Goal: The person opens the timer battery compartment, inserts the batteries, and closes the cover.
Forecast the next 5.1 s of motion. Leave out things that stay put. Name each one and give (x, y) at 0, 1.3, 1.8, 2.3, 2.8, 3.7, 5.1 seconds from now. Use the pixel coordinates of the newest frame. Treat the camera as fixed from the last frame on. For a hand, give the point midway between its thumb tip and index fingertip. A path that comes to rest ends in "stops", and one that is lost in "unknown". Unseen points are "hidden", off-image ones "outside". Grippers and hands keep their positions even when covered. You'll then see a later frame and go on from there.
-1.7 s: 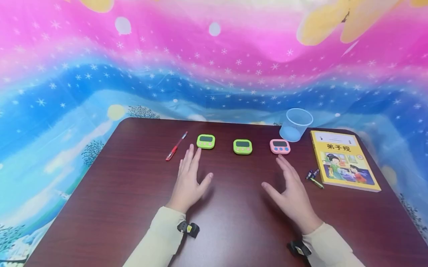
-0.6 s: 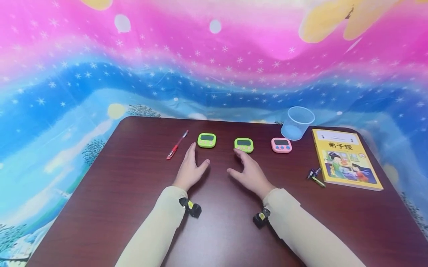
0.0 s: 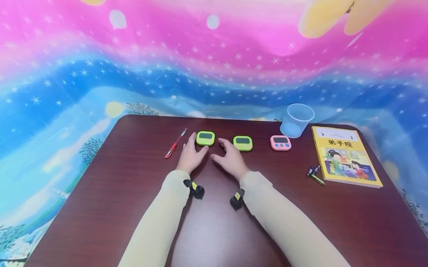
green digital timer: (205, 138) (208, 149) (218, 159) (235, 178) (247, 191) (249, 192) (255, 194)
left hand: (203, 139) (206, 148) (216, 160) (233, 178) (245, 192) (247, 196) (256, 193)
right hand: (218, 147) (219, 146) (227, 158) (244, 181) (254, 193) (256, 192) (253, 195)

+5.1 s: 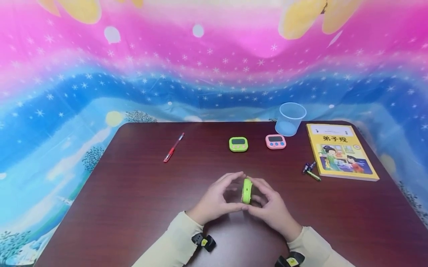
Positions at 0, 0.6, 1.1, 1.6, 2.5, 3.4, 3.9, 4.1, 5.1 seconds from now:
green digital timer: (247, 191) (245, 190) (245, 184) (241, 178) (246, 184) (252, 202) (249, 189) (248, 188) (242, 194)
left hand: (249, 191) (245, 190) (241, 188) (239, 183) (237, 181) (251, 200) (249, 191) (249, 189) (243, 184)
right hand: (247, 193) (246, 191) (253, 184) (252, 182) (255, 178) (254, 192) (252, 181) (252, 179) (243, 185)

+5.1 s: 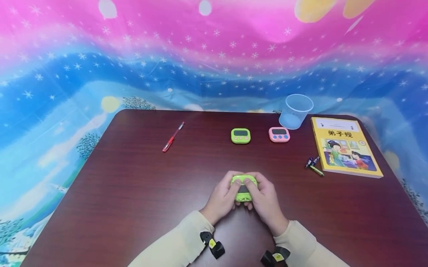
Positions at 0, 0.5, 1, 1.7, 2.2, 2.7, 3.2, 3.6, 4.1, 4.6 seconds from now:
green digital timer: (244, 188) (248, 185) (248, 187) (239, 178) stops
green battery cover: (244, 179) (248, 176) (249, 178) (258, 168) (262, 174) stops
left hand: (246, 178) (249, 186) (250, 188) (239, 180) stops
right hand: (246, 179) (253, 175) (257, 177) (266, 171) (270, 175) (272, 178) (280, 173) (305, 167) (319, 172) (319, 172)

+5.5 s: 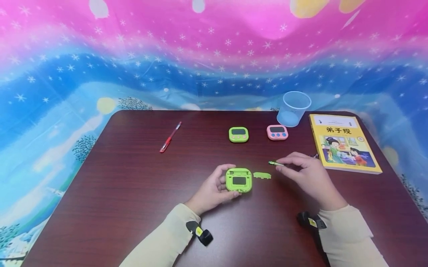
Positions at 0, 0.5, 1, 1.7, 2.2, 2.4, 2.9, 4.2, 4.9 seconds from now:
green digital timer: (239, 180) (242, 182) (245, 185) (246, 189) (244, 185) (244, 185) (244, 185) (245, 186) (238, 182)
green battery cover: (262, 176) (262, 176) (262, 176) (262, 176) (262, 176) (260, 175) (262, 179) (243, 177) (238, 173)
green and black battery: (275, 163) (252, 175) (246, 177) (246, 181) (244, 177) (244, 177) (244, 177) hidden hidden
left hand: (239, 181) (243, 183) (245, 185) (248, 191) (245, 186) (245, 186) (245, 186) (246, 186) (237, 175)
right hand: (278, 167) (257, 177) (255, 175) (255, 182) (264, 174) (268, 175) (268, 182) (250, 176) (243, 173)

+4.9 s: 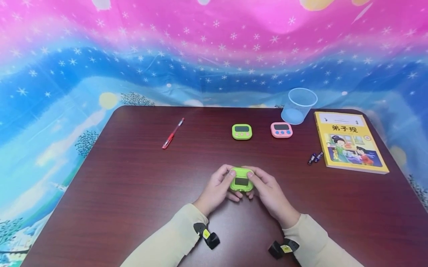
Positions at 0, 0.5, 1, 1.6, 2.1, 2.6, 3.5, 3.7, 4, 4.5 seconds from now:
green digital timer: (241, 180) (241, 181) (241, 178) (243, 179) (243, 175) (241, 175) (233, 164) (227, 160) (219, 152) (209, 142)
left hand: (240, 173) (241, 174) (240, 172) (243, 175) (241, 175) (240, 175) (230, 165) (224, 160) (216, 153) (206, 143)
right hand: (247, 171) (247, 173) (249, 174) (251, 179) (250, 176) (250, 176) (242, 163) (235, 158) (228, 154) (218, 144)

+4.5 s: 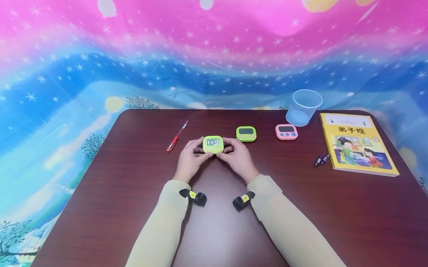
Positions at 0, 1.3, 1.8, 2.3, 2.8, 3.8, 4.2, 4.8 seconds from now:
green digital timer: (213, 145) (209, 133) stops
green digital timer: (246, 133) (246, 133) (246, 133) (246, 133) (246, 133) (245, 136) (246, 141) (246, 149)
left hand: (210, 145) (206, 135) (201, 133) (207, 130) (231, 134) (240, 137) (242, 141) (247, 151)
right hand: (222, 146) (218, 135) (219, 138) (223, 140) (240, 132) (254, 133) (256, 139) (257, 150)

